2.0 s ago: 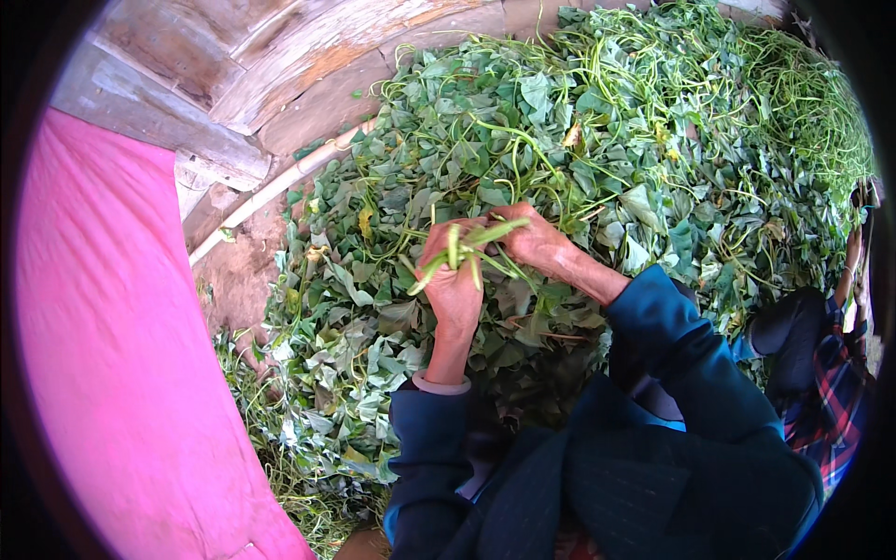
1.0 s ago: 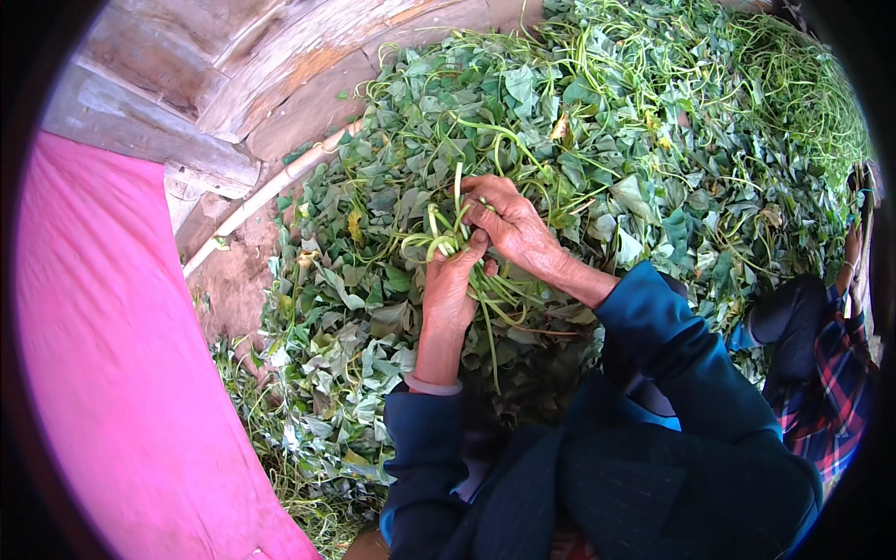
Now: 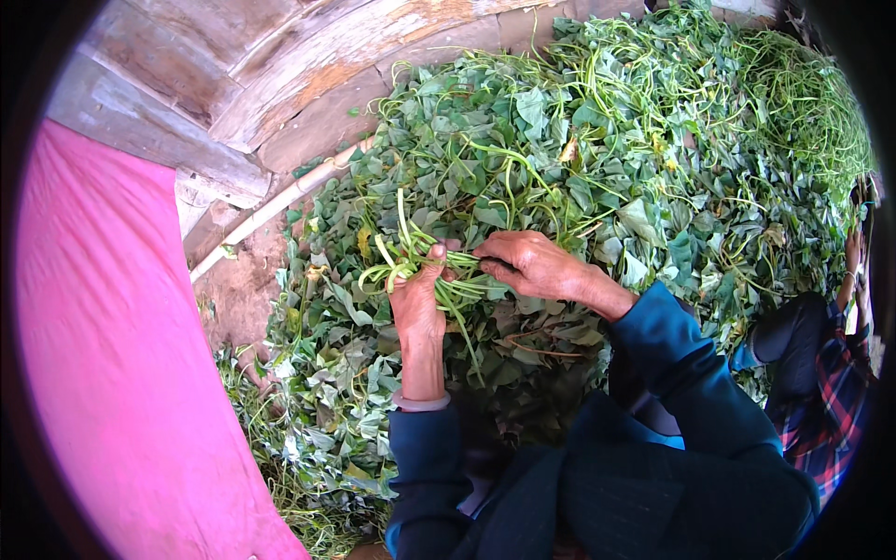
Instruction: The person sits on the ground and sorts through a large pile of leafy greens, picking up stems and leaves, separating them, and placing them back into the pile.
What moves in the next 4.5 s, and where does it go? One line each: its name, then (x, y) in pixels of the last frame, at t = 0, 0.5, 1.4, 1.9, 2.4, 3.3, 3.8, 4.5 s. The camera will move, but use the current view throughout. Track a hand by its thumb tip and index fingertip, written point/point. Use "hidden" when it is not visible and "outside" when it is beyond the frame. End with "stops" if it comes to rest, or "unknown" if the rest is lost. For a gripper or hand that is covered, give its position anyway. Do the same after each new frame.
bundle of stripped green stems: (423, 263) (443, 270) (463, 247) (361, 304) outside hidden hidden hidden
left hand: (442, 247)/(434, 239) (468, 262)/(453, 247) (485, 240)/(491, 236) (345, 277)/(358, 262) outside outside (485, 319)/(470, 301) (512, 298)/(503, 280)
right hand: (491, 272)/(485, 260) (493, 250)/(491, 249) (526, 264)/(522, 264) (511, 268)/(494, 250) (489, 250)/(484, 247) (495, 264)/(493, 265) (527, 169)/(523, 150) (559, 115)/(549, 113)

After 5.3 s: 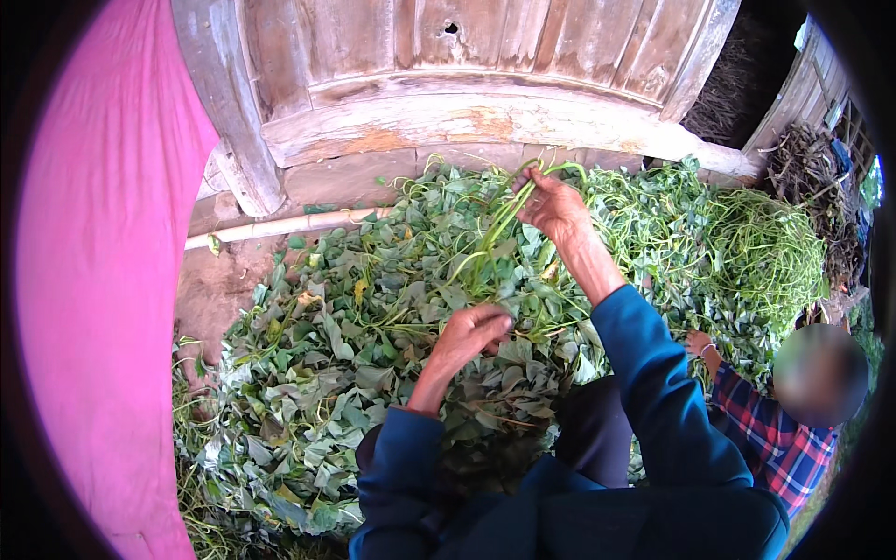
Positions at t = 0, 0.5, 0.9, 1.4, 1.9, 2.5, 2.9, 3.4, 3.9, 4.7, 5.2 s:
long green leafy vine: (510, 213) (469, 255) (473, 265) (385, 278) (414, 271) (491, 294) (505, 319) (480, 306) (463, 301) (499, 306) (503, 322)
bunch of green stalks with leaves: hidden hidden hidden hidden hidden hidden hidden (506, 298) (512, 292) (515, 306) (544, 310)
left hand: (505, 319)/(504, 317) (458, 291)/(443, 274) (450, 277)/(468, 273) (383, 275)/(380, 270) (416, 280)/(417, 275) (478, 306)/(479, 303) (500, 325)/(501, 325) (485, 306)/(486, 302) (460, 291)/(459, 289) (496, 300)/(502, 303) (495, 330)/(501, 324)
right hand: (535, 170)/(527, 169) (536, 194)/(525, 199) (531, 213)/(521, 217) (581, 187)/(570, 188) (471, 258)/(468, 244) (505, 280)/(496, 269) (539, 277)/(540, 278) (485, 305)/(484, 307) (509, 288)/(505, 301) (502, 310)/(504, 303) (530, 314)/(526, 316)

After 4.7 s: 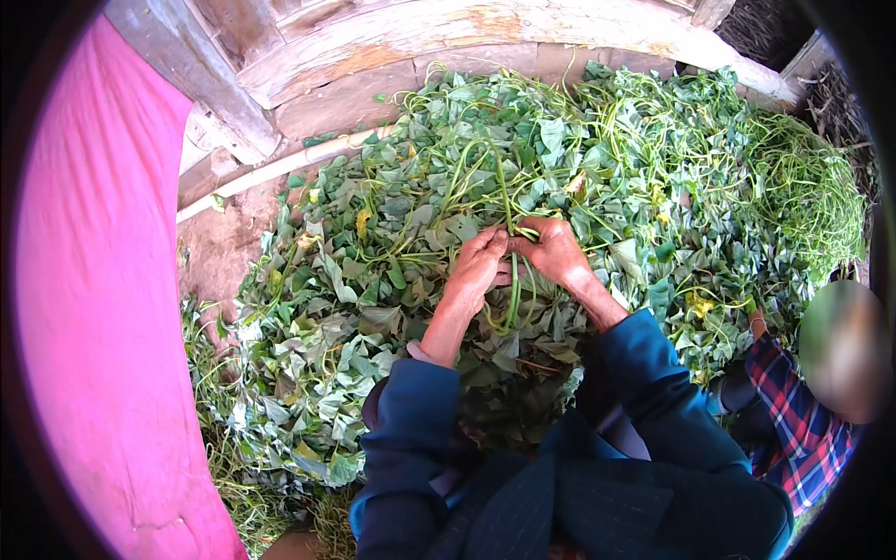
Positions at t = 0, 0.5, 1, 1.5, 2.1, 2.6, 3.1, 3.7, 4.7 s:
long green leafy vine: (510, 235) (514, 256) (441, 222) (491, 234) (435, 225) (465, 215) (478, 216) (464, 218) (400, 142)
bunch of green stalks with leaves: (529, 235) (564, 241) (519, 236) (525, 256) (553, 228) (502, 248) (493, 263) (545, 202) (579, 220)
left hand: (505, 229)/(514, 230) (505, 267)/(512, 258) (445, 220)/(444, 208) (503, 250)/(482, 218) (443, 229)/(441, 217) (468, 237)/(465, 224) (476, 243)/(468, 235) (457, 245)/(458, 244) (397, 232)/(405, 230)
right hand: (513, 241)/(516, 231) (547, 248)/(542, 248) (490, 238)/(491, 240) (492, 229)/(489, 242) (533, 205)/(530, 225) (479, 258)/(477, 247) (497, 266)/(490, 248) (537, 201)/(535, 194) (570, 180)/(554, 183)

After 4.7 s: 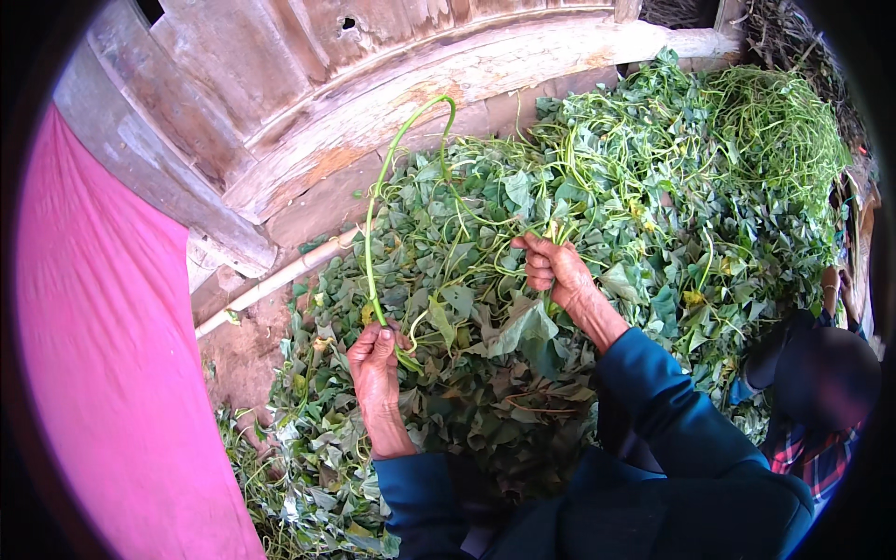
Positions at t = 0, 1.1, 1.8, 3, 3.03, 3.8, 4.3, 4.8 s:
bunch of green stalks with leaves: (549, 273) (565, 266) (520, 265) (525, 279) (526, 277) (513, 305) (524, 303) (509, 319)
curved green leafy vine: hidden hidden (479, 273) (468, 293) (470, 294) (459, 322) (451, 290) (484, 291)
left hand: (387, 330)/(394, 326) (250, 400)/(246, 378) (321, 410)/(314, 397) (309, 404)/(295, 391) (304, 400)/(290, 386) (473, 330)/(464, 321) (461, 327)/(444, 293) (488, 337)/(473, 302)
right hand: (529, 240)/(517, 246) (545, 236)/(542, 241) (494, 272)/(511, 267) (512, 279)/(505, 266) (512, 281)/(503, 268) (487, 320)/(472, 299) (498, 290)/(496, 312) (489, 341)/(481, 329)

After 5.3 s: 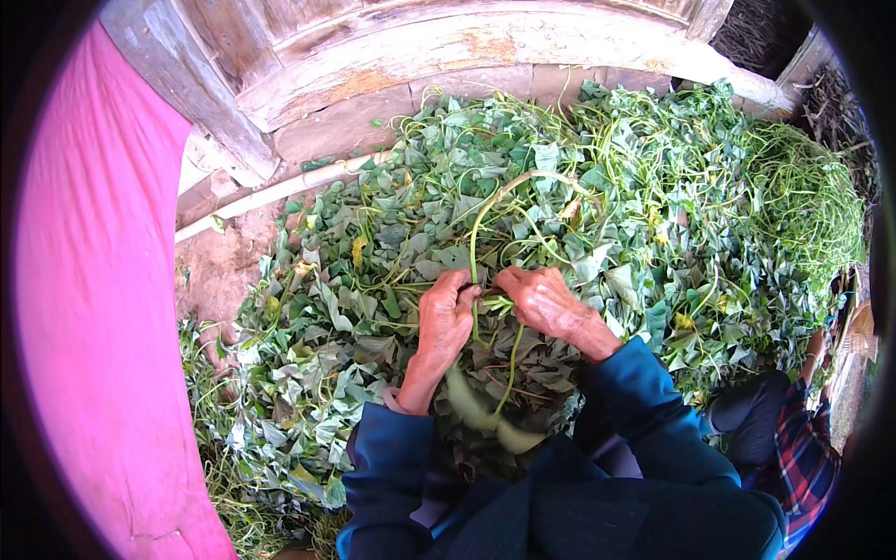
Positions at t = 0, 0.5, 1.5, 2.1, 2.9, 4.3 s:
bunch of green stalks with leaves: (504, 307) (545, 263) (507, 314) (516, 282) (551, 260) (502, 303)
curved green leafy vine: (473, 266) (392, 251) (369, 255) (426, 231) (464, 263) (427, 259)
left hand: (475, 292)/(475, 276) (393, 250)/(396, 250) (328, 253)/(336, 241) (364, 242)/(387, 236) (480, 291)/(483, 282) (431, 259)/(427, 249)
right hand: (516, 301)/(511, 286) (524, 271)/(529, 253) (490, 275)/(482, 281) (520, 230)/(501, 246) (529, 224)/(516, 225) (471, 284)/(477, 293)

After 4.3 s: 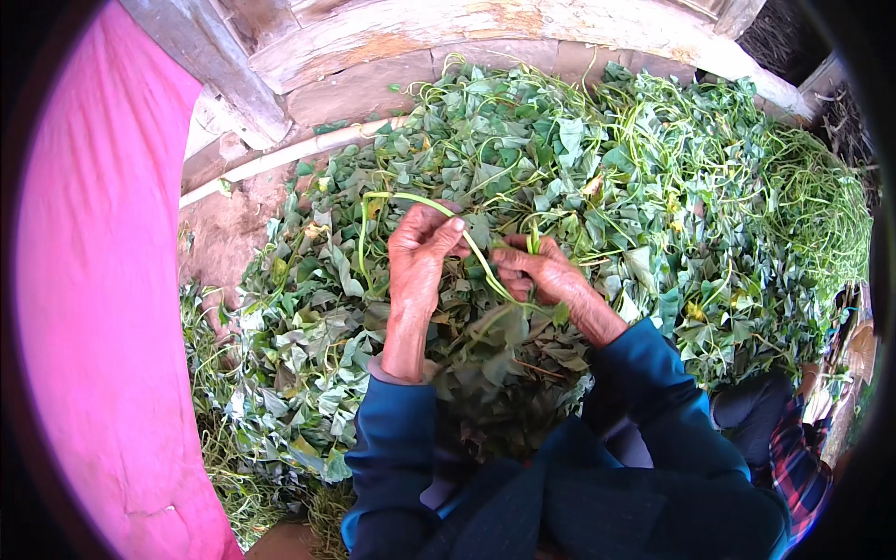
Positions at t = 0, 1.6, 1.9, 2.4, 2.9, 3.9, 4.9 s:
bunch of green stalks with leaves: (529, 273) (607, 239) (605, 238) (608, 240) (586, 239) (619, 225) (528, 253)
curved green leafy vine: (455, 221) (383, 320) (415, 288) (414, 271) hidden hidden hidden
left hand: (460, 221)/(456, 211) (409, 343)/(393, 339) (436, 326)/(428, 326) (433, 301)/(419, 299) unknown
right hand: (498, 251)/(503, 261) (599, 202)/(593, 203) (599, 201)/(588, 201) (598, 207)/(592, 205) (578, 205)/(569, 204) (623, 179)/(612, 190) (501, 252)/(513, 239)

